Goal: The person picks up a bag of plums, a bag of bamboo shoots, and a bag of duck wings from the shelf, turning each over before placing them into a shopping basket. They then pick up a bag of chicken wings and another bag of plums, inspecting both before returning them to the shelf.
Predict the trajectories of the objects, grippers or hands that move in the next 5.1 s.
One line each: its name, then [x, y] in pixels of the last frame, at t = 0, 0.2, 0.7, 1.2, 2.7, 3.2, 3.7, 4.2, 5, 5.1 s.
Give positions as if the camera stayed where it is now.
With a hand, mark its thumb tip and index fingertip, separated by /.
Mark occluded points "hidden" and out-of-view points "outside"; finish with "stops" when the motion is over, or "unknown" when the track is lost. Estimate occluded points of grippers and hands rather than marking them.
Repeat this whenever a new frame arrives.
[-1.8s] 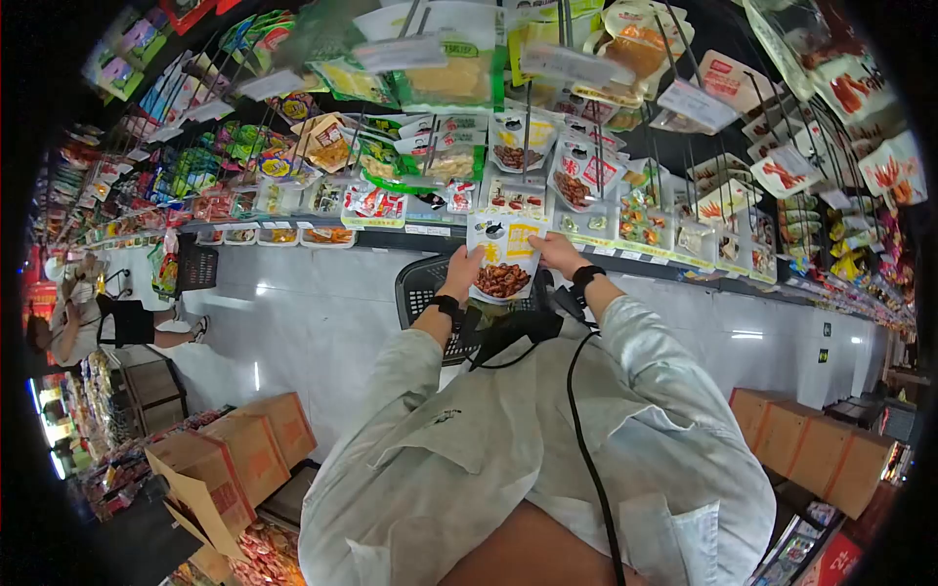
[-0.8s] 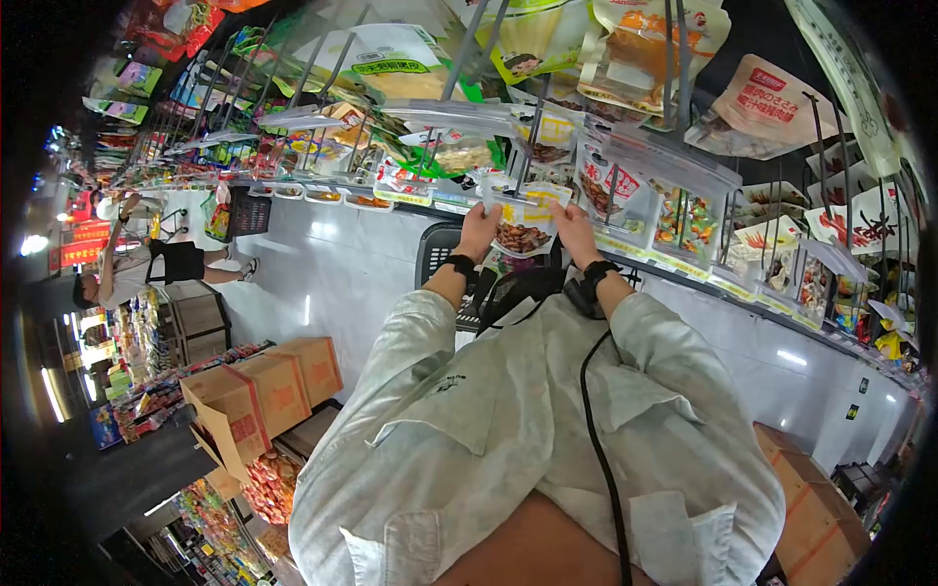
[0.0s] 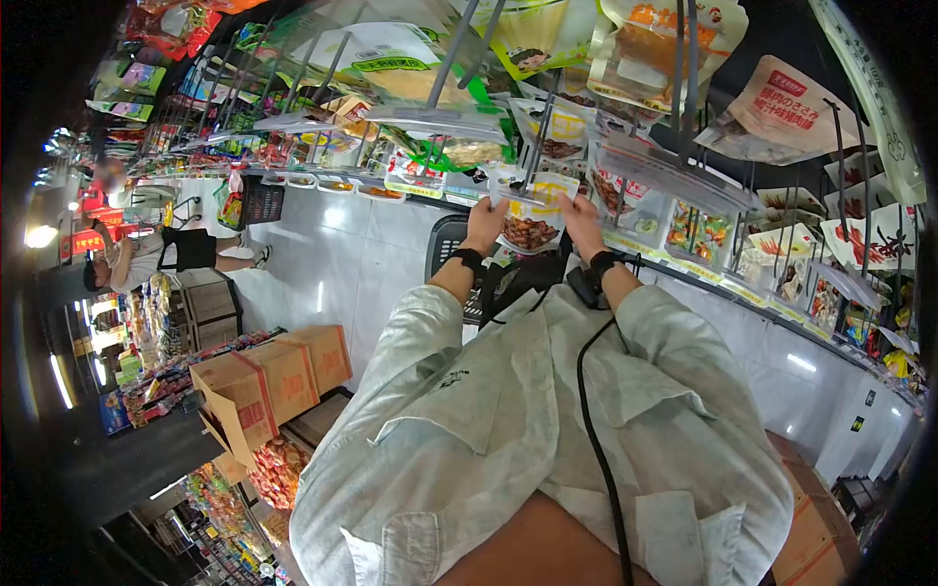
white and yellow snack pouch: [531, 215] [529, 200] [525, 159] [550, 155] stops
left hand: [506, 199]/[504, 204] [509, 188]/[503, 195] [493, 165]/[516, 172] [427, 298]/[430, 297] outside [282, 448]/[290, 439] [354, 360]/[359, 356] [404, 353]/[401, 347] [406, 306]/[400, 289] [405, 306]/[400, 290]
right hand: [559, 197]/[569, 214] [560, 196]/[576, 203] [556, 146]/[545, 139] [558, 229]/[549, 224] [499, 480]/[495, 475] [483, 487]/[488, 488] [492, 427]/[498, 427] [534, 330]/[540, 329] [547, 270]/[551, 258] [548, 271]/[554, 261]

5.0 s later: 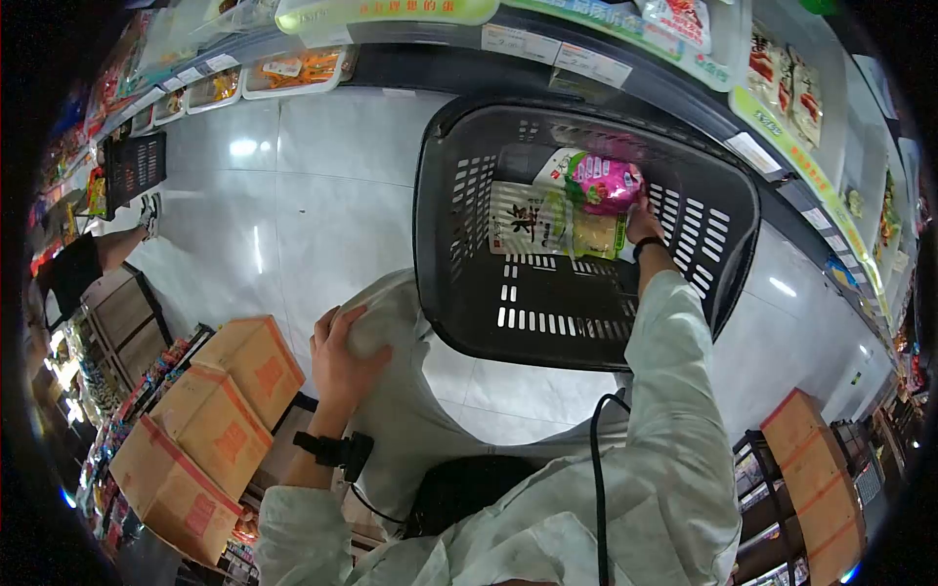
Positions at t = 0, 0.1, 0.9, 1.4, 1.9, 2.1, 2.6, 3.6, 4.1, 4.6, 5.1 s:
left hand: [384, 353]/[359, 310] [381, 351]/[357, 310] outside unknown

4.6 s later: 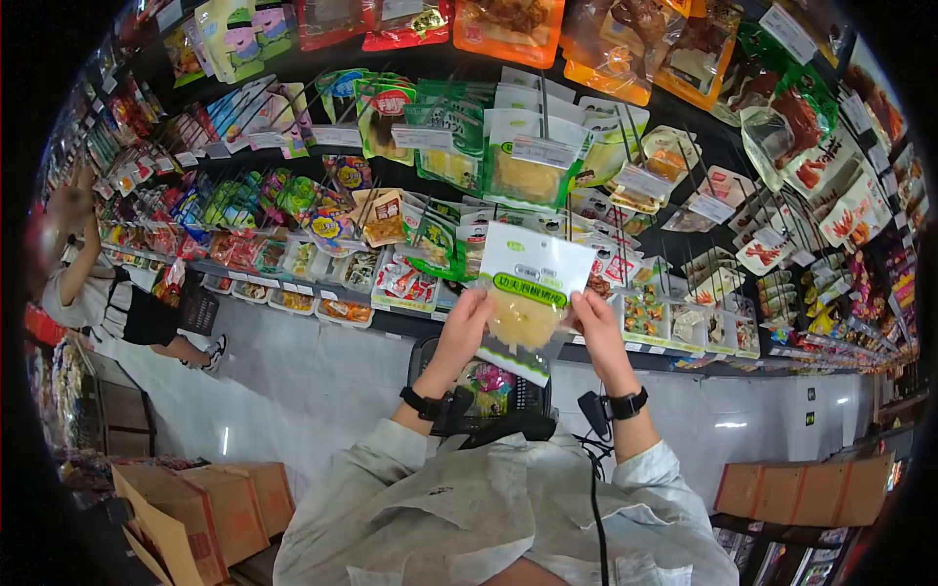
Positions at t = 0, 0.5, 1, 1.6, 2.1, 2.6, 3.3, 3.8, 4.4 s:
green and white bag of pale yellow snack: [526, 300] [535, 202] [536, 199] [533, 196] [531, 172] [529, 180] stops
left hand: [488, 302]/[491, 298] [501, 209]/[493, 207] [503, 203]/[494, 200] [499, 195]/[496, 196] [502, 184]/[485, 183] [430, 393]/[436, 391] [421, 470]/[423, 471] [396, 474]/[398, 474] [386, 454]/[385, 453]
right hand: [575, 295]/[566, 308] [580, 189]/[568, 199] [575, 187]/[566, 197] [570, 185]/[565, 193] [600, 247]/[594, 237] [667, 397]/[665, 394] [608, 511]/[603, 511] [589, 501]/[584, 502] [538, 407]/[533, 402]

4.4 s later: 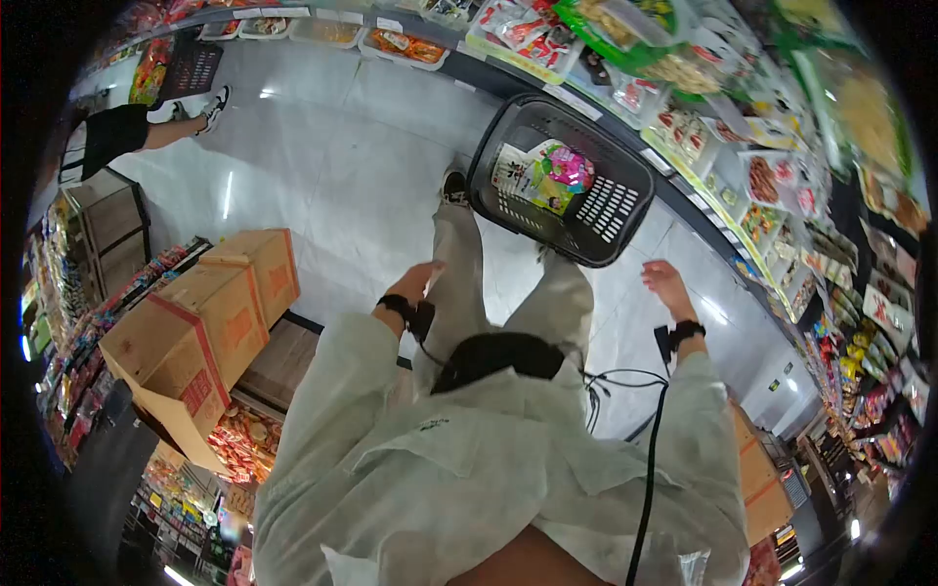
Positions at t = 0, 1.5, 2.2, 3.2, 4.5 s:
white duck wing bag: [514, 171] [574, 212] [550, 524] [328, 537] [380, 544]
left hand: [444, 275]/[436, 262] [465, 277]/[455, 228] [525, 510]/[548, 473] [306, 480]/[330, 467] [340, 515]/[357, 498]
right hand: [647, 277]/[643, 266] [585, 218]/[596, 224] [601, 493]/[613, 474] [391, 566]/[393, 549] [414, 534]/[412, 507]

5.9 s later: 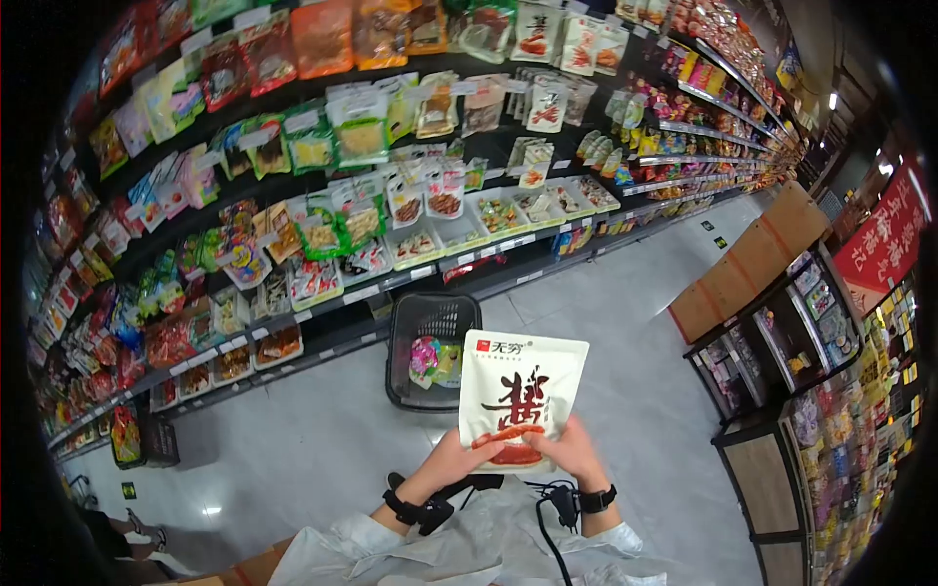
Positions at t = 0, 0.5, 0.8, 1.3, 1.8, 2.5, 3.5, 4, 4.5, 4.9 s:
white duck wing bag: [519, 400] [648, 379] [651, 295] [613, 168] [586, 83] [563, 35] [560, 30] [557, 31] [548, 33] [548, 33]
left hand: [500, 445]/[503, 425] [620, 413]/[617, 402] [630, 325]/[620, 320] [599, 191]/[596, 192] [574, 107]/[569, 108] [556, 48]/[551, 44] [550, 44]/[545, 41] [545, 47]/[540, 46] [544, 54]/[521, 40] [485, 174]/[488, 176]
right hand: [526, 437]/[530, 415] [643, 414]/[636, 402] [666, 369]/[661, 359] [672, 275]/[666, 270] [613, 130]/[610, 114] [577, 49]/[578, 36] [574, 47]/[576, 34] [569, 46]/[571, 32] [565, 52]/[566, 42] [600, 140]/[598, 139]

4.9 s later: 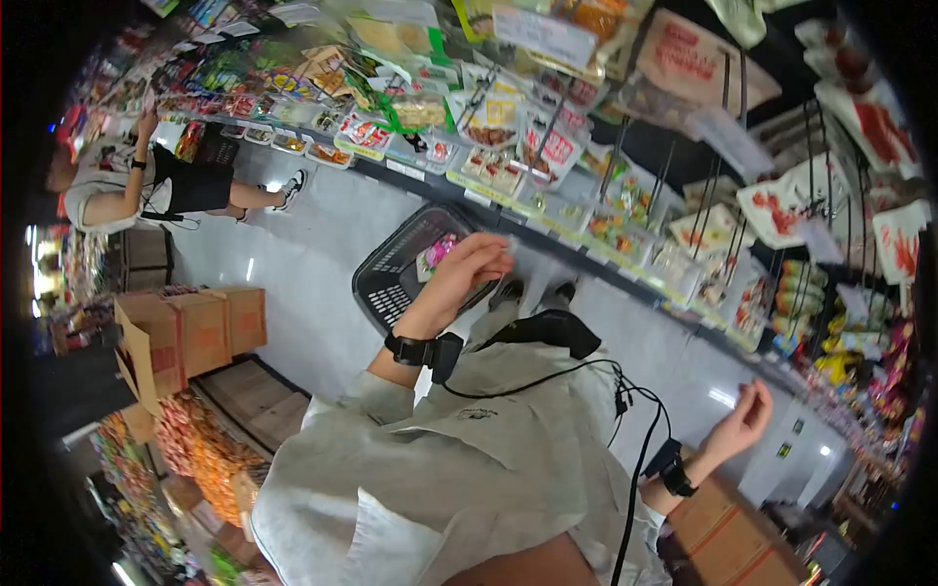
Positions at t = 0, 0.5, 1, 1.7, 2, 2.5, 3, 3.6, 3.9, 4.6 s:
pink snack pouch: [443, 251] [443, 251] [443, 251] [443, 251] [443, 251] [443, 251] [443, 251] [437, 254] [452, 262] [393, 274]
left hand: [494, 247]/[506, 248] [470, 339]/[476, 340] [380, 442]/[386, 440] [282, 430]/[284, 430] [260, 382]/[266, 379] [291, 301]/[298, 298] [336, 287]/[328, 263] [338, 281]/[332, 258] [336, 278]/[328, 257] [331, 293]/[333, 280]
right hand: [752, 390]/[755, 383] [638, 431]/[638, 426] [559, 466]/[560, 460] [433, 455]/[436, 446] [462, 373]/[464, 367] [446, 334]/[448, 331] [430, 274]/[435, 273] [441, 265]/[444, 264] [448, 267]/[451, 267] [396, 290]/[406, 286]

